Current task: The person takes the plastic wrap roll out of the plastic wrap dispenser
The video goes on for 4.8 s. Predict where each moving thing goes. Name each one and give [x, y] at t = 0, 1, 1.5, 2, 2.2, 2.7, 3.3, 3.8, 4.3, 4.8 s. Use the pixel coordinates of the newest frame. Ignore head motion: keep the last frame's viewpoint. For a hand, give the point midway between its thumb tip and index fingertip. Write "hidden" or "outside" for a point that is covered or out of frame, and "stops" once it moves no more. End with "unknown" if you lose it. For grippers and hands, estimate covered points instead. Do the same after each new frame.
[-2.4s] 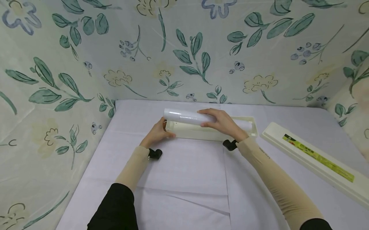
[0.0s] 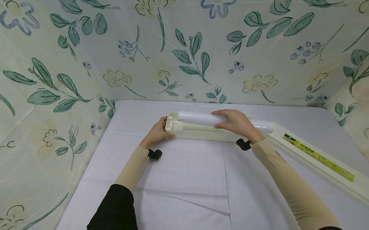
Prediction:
white plastic wrap roll: [225, 121] [237, 123] [243, 124] [248, 125] [250, 125] [254, 127] [261, 128] [266, 130] [271, 132] [277, 134]
right hand: [217, 121] [227, 121] [233, 122] [237, 122] [239, 122] [243, 124] [249, 125] [254, 126] [259, 126] [264, 128]

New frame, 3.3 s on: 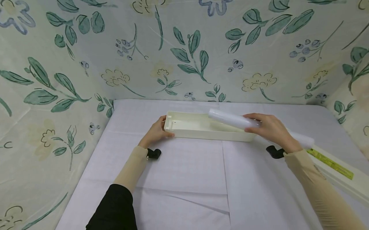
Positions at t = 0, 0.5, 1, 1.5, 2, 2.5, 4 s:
white plastic wrap roll: [260, 127] [265, 128] [270, 130] [276, 132] [281, 134] [286, 136] [299, 143]
right hand: [248, 124] [253, 124] [258, 125] [263, 127] [269, 127] [274, 129] [290, 137]

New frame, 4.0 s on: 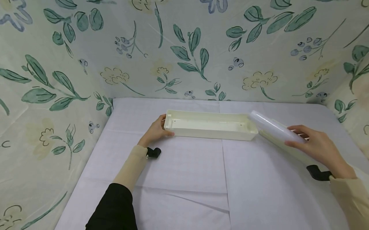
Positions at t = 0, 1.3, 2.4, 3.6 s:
white plastic wrap roll: [300, 142] [309, 149] [305, 155] [299, 161]
right hand: [291, 136] [301, 143] [299, 150] [295, 156]

